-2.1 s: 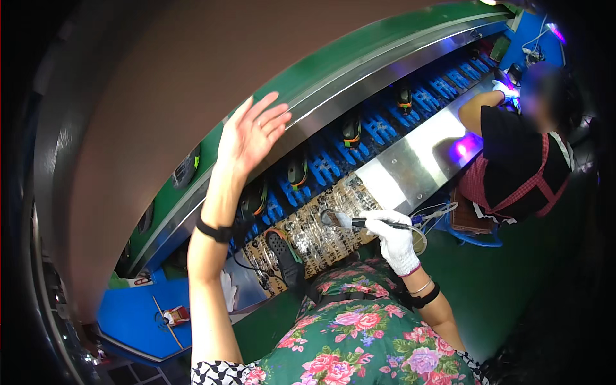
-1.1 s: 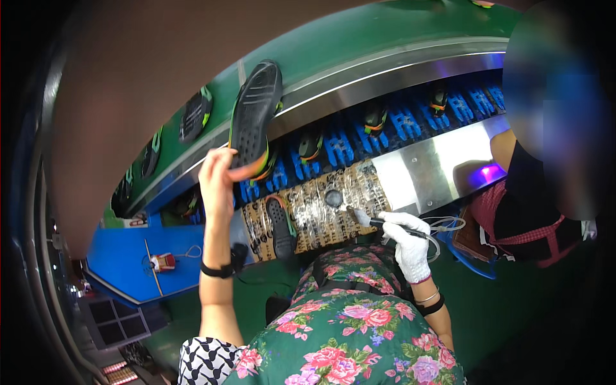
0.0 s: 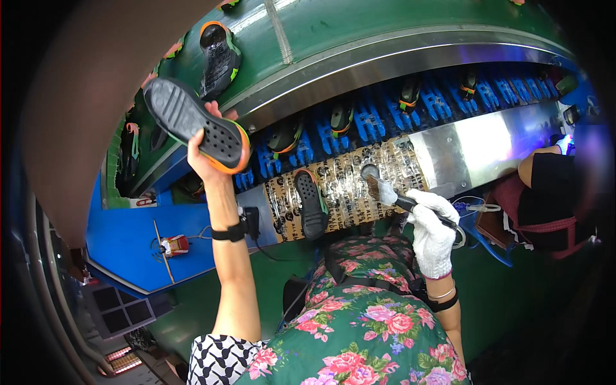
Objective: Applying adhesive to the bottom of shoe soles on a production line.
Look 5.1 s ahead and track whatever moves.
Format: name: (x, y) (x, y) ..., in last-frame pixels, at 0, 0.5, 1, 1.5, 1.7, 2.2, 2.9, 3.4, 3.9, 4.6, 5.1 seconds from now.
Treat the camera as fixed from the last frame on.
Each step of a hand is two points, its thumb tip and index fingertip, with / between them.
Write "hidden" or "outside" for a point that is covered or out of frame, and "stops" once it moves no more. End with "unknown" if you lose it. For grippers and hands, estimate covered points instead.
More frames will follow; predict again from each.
black shoe sole with orange and green trim: (197, 125) (340, 181) (354, 177) (376, 175) (376, 189) (360, 167) (349, 167) (350, 168) (341, 165) (340, 155) (342, 151)
black-handled glue brush with feed tube: (408, 204) (390, 211) (398, 204) (384, 185) (403, 194) (381, 194) (381, 204) (377, 225) (382, 223) (387, 232) (395, 226)
left hand: (200, 132)/(208, 107) (309, 190)/(356, 175) (309, 167)/(362, 152) (331, 177)/(385, 172) (327, 181)/(388, 171) (326, 181)/(384, 181) (310, 173)/(376, 174) (301, 171)/(381, 191) (321, 171)/(369, 176) (310, 157)/(369, 169) (316, 149)/(368, 165)
right hand: (418, 211)/(420, 197) (396, 227)/(402, 213) (391, 217)/(397, 206) (393, 205)/(397, 195) (396, 210)/(399, 200) (379, 220)/(370, 202) (382, 227)/(374, 212) (379, 238)/(376, 225) (378, 242)/(377, 232) (385, 241)/(386, 236) (391, 234)/(392, 225)

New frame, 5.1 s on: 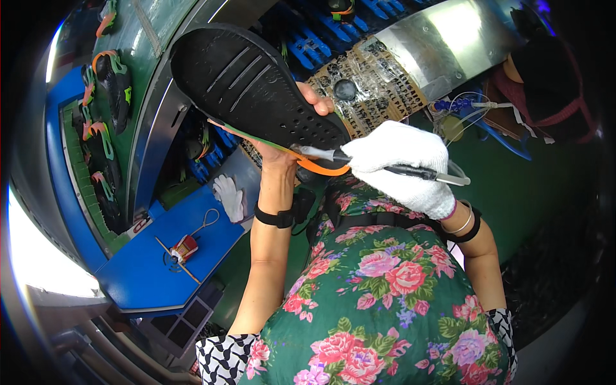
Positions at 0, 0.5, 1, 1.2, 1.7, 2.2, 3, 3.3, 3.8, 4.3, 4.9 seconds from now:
black shoe sole with orange and green trim: (258, 96) (255, 91) (251, 93) (251, 92) (257, 90) (256, 94) (258, 93) (263, 90) (304, 82) (346, 89) (363, 119)
black-handled glue brush with feed tube: (362, 161) (363, 162) (363, 165) (363, 168) (362, 174) (365, 181) (360, 189) (377, 173) (367, 179) (369, 177) (359, 189)
left hand: (228, 110)/(299, 96) (236, 105)/(300, 93) (228, 111)/(303, 95) (256, 109)/(305, 95) (247, 107)/(311, 90) (246, 107)/(308, 90) (229, 109)/(302, 88) (232, 108)/(313, 91) (233, 88)/(336, 69) (265, 64)/(362, 78) (339, 76)/(363, 101)
right hand: (361, 172)/(356, 162) (360, 173)/(358, 164) (365, 177)/(359, 164) (368, 177)/(363, 166) (366, 191)/(356, 182) (369, 198)/(357, 192) (364, 209)/(353, 203) (378, 191)/(368, 187) (369, 195)/(359, 190) (374, 194)/(361, 188) (373, 208)/(351, 205)

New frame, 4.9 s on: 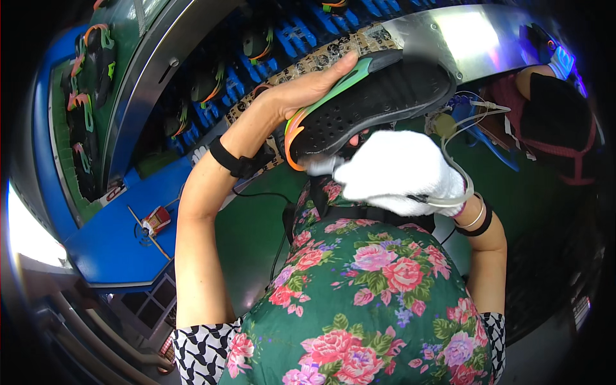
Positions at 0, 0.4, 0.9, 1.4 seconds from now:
black shoe sole with orange and green trim: (366, 104) (334, 90) (349, 79) (354, 58)
black-handled glue brush with feed tube: (358, 175) (419, 115) (426, 135) (445, 109)
left hand: (350, 55)/(368, 86) (310, 52)/(363, 83) (314, 80)/(346, 79) (308, 55)/(385, 48)
right hand: (369, 197)/(348, 191) (409, 124)/(412, 108) (405, 138)/(399, 117) (432, 117)/(442, 91)

